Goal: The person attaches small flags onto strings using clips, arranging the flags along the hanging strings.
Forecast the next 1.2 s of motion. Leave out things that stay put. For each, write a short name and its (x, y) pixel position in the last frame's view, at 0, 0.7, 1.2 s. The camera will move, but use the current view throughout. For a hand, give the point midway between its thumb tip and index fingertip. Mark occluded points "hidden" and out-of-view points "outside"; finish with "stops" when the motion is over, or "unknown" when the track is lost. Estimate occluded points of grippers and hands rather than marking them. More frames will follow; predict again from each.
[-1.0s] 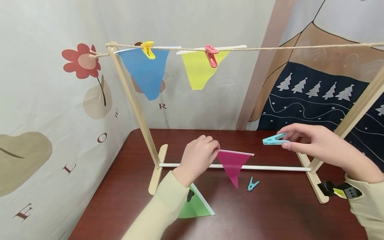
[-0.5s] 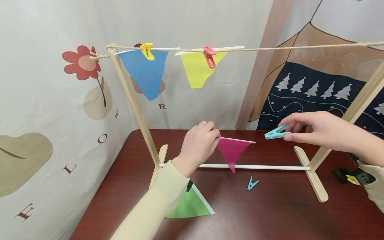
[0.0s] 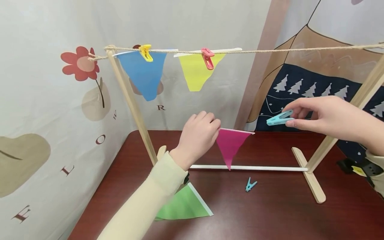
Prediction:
pink triangular flag: (231, 143) (244, 133) hidden
large pale blue clothespin: (280, 119) (281, 99) hidden
left hand: (210, 127) (221, 115) unknown
right hand: (282, 118) (286, 98) unknown

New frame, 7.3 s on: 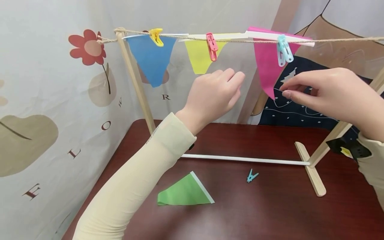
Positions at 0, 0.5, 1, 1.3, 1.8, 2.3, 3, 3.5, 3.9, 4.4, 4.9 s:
left hand: (231, 82) (212, 99) (197, 116) (190, 123) (182, 135) (182, 145) (174, 149) (177, 154) stops
right hand: (282, 94) (285, 105) (288, 126) (289, 135) (285, 147) (281, 154) (277, 157) (274, 161) (273, 162) (272, 164) (271, 165)

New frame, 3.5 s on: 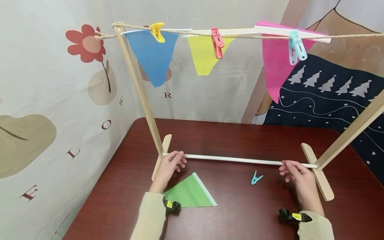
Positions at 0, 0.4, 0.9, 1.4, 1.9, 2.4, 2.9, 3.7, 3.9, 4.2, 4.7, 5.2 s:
left hand: (178, 155) (178, 155) (177, 156) (178, 157) (183, 162) (188, 168) (191, 171) (191, 174) (191, 173) (191, 173) (190, 175) (189, 175)
right hand: (280, 163) (279, 164) (278, 167) (276, 167) (272, 168) (268, 169) (262, 171) (257, 174) stops

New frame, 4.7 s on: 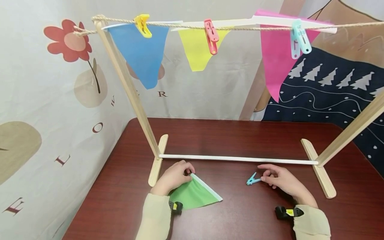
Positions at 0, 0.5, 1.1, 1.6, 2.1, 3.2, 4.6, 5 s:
green triangular flag: (193, 194) (194, 196) (195, 196) (194, 194) (194, 192) (196, 190) (197, 184) (197, 184)
small turquoise clothespin: (253, 179) (252, 179) (251, 179) (251, 179) (251, 179) (248, 180) (248, 173) (250, 174)
left hand: (188, 177) (187, 177) (187, 176) (185, 176) (185, 173) (184, 170) (182, 164) (182, 165)

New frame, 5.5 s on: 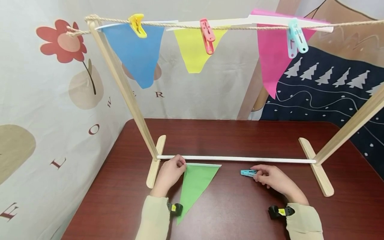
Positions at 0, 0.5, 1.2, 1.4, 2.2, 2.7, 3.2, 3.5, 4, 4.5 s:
green triangular flag: (196, 185) (196, 185) (196, 185) (196, 186) (199, 189) (198, 185) (204, 185) (204, 185) (202, 189) (204, 189)
small turquoise clothespin: (248, 173) (248, 173) (251, 170) (252, 169) (252, 167) stops
left hand: (180, 165) (182, 166) (180, 168) (180, 168) (183, 171) (181, 167) (183, 165) (189, 168) (188, 174) (189, 172)

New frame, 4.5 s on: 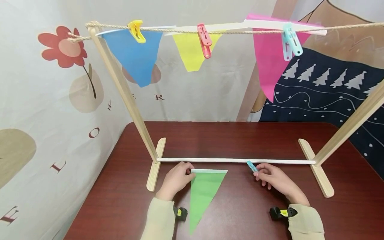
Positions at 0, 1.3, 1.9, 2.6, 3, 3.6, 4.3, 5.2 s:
green triangular flag: (204, 191) (209, 191) (212, 192) (214, 194) stops
small turquoise clothespin: (253, 167) (251, 167) (257, 163) (257, 164) (258, 163) (261, 161) (264, 159) (267, 158)
left hand: (189, 174) (191, 173) (195, 174) stops
right hand: (250, 172) (252, 170) (257, 167) (257, 168) (257, 167) (259, 165) (261, 163) (264, 164)

